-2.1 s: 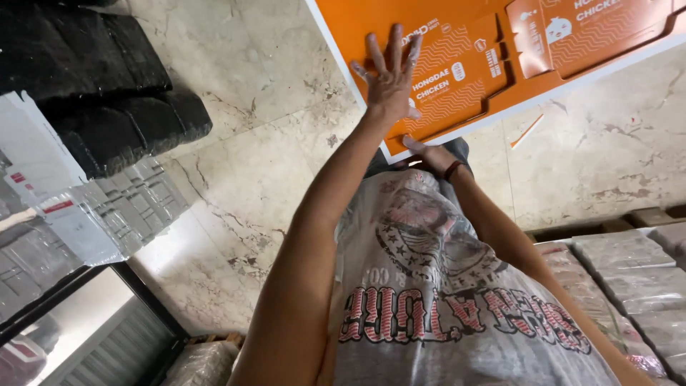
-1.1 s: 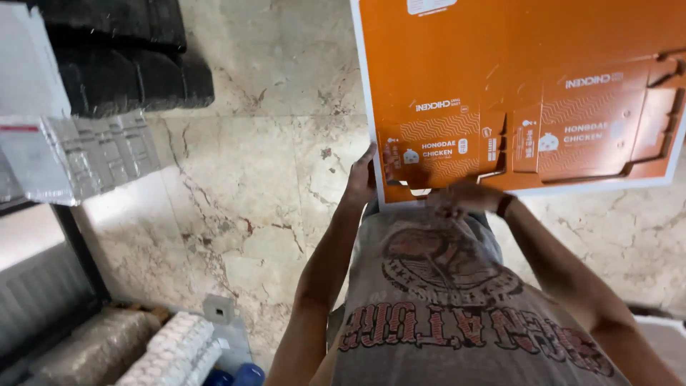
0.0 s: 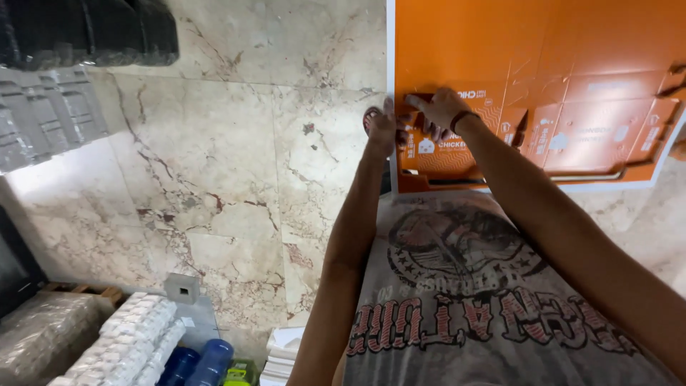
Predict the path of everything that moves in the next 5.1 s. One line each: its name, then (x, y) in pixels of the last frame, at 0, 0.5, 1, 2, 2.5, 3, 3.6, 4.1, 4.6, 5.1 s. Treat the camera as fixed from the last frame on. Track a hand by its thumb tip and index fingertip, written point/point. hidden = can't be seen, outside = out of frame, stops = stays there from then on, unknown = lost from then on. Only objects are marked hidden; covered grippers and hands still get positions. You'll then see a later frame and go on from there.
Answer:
bunch of orange die-cut printed sheets with white borders: (531, 70) (528, 68) (522, 73) (529, 93) (532, 85) (543, 73) (534, 67) (531, 69) (548, 69) (532, 80)
left hand: (390, 97)/(409, 120) (396, 99)/(407, 114) (384, 89)/(395, 105) (416, 174)/(419, 166) (373, 173)/(353, 154) (502, 106)/(480, 45) (495, 108)/(485, 43) (494, 94)/(465, 43) (510, 92)/(470, 38) (488, 102)/(471, 44)
right hand: (395, 110)/(423, 130) (409, 98)/(422, 127) (410, 121)/(416, 130) (508, 149)/(530, 151) (509, 142)/(522, 146) (519, 119)/(514, 126) (516, 109)/(509, 130) (537, 93)/(527, 118) (567, 88)/(545, 125) (530, 108)/(511, 133)

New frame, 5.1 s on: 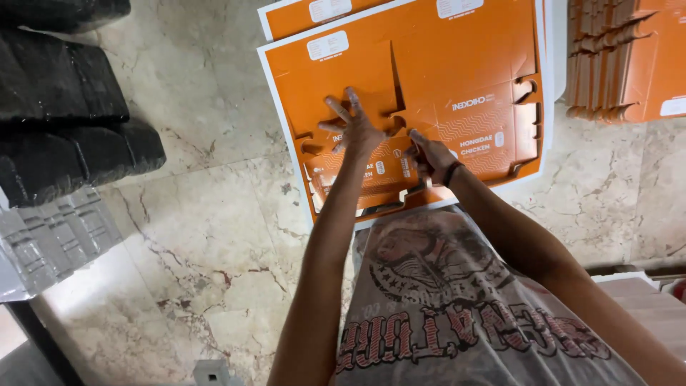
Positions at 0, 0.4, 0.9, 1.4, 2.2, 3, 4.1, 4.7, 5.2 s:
bunch of orange die-cut printed sheets with white borders: (407, 105) (408, 107) (419, 95) (421, 102) (415, 102) (424, 104) (416, 117) (422, 147) (429, 174)
left hand: (385, 131)/(348, 92) (414, 145)/(408, 154) (428, 133)/(418, 146) (410, 120)/(435, 135) (424, 119)/(435, 127) (428, 116)/(438, 133) (359, 217)/(358, 212) (460, 63)/(448, 36) (495, 145)/(480, 130)
right hand: (411, 128)/(408, 152) (403, 148)/(410, 152) (432, 130)/(445, 152) (430, 115)/(454, 130) (431, 117)/(444, 130) (429, 124)/(442, 139) (449, 170)/(434, 171) (431, 210)/(427, 212) (434, 233)/(426, 228)

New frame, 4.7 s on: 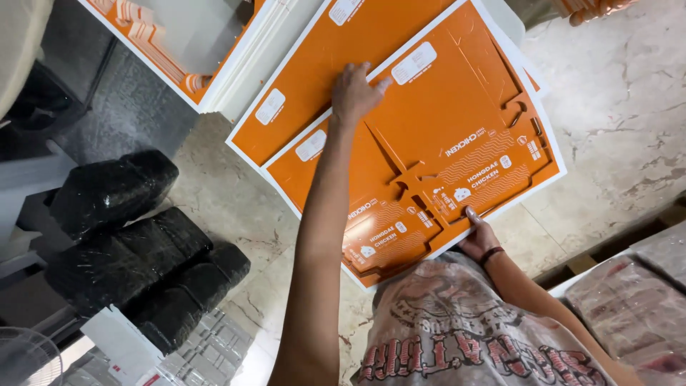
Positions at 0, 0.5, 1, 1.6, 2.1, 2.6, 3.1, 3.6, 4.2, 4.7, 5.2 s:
bunch of orange die-cut printed sheets with white borders: (413, 161) (424, 190) (668, 146) (378, 160) (385, 138) (376, 137) (373, 141) (371, 142) (371, 138) (369, 127) (363, 140)
left hand: (390, 78)/(369, 61) (440, 151)/(421, 142) (370, 300)/(375, 281) (379, 253)/(388, 253) (372, 251)/(371, 241) (379, 251)/(386, 240) (384, 254)/(382, 244) (455, 198)/(455, 195) (477, 189)/(475, 178) (469, 175)/(478, 172) (494, 176)/(487, 169)
right hand: (467, 208)/(464, 212) (480, 231)/(470, 230) outside (326, 106)/(314, 51) (501, 4)/outside outside outside outside outside (614, 26)/(600, 42) (525, 104)/(524, 97)

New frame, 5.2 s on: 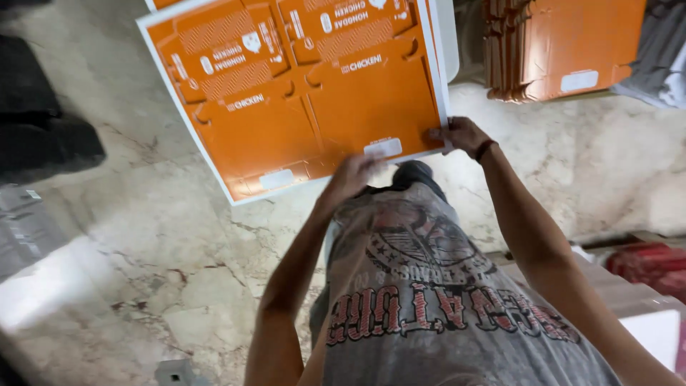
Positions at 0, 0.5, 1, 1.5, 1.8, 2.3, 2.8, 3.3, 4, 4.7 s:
left hand: (386, 169)/(384, 162) (436, 115)/(412, 66) (406, 118)/(406, 78) (393, 123)/(411, 80) (414, 135)/(409, 80) (412, 115)/(406, 80) (378, 133)/(401, 102) (336, 141)/(379, 143) (336, 146)/(374, 138) (333, 138)/(377, 125)
right hand: (431, 132)/(434, 127) (429, 134)/(444, 141) (430, 137)/(434, 132) (428, 133)/(435, 132) (421, 132)/(432, 145) (401, 157)/(418, 165) (436, 133)/(440, 142) (360, 157)/(358, 165) (347, 167)/(344, 177) (328, 163)/(324, 165)

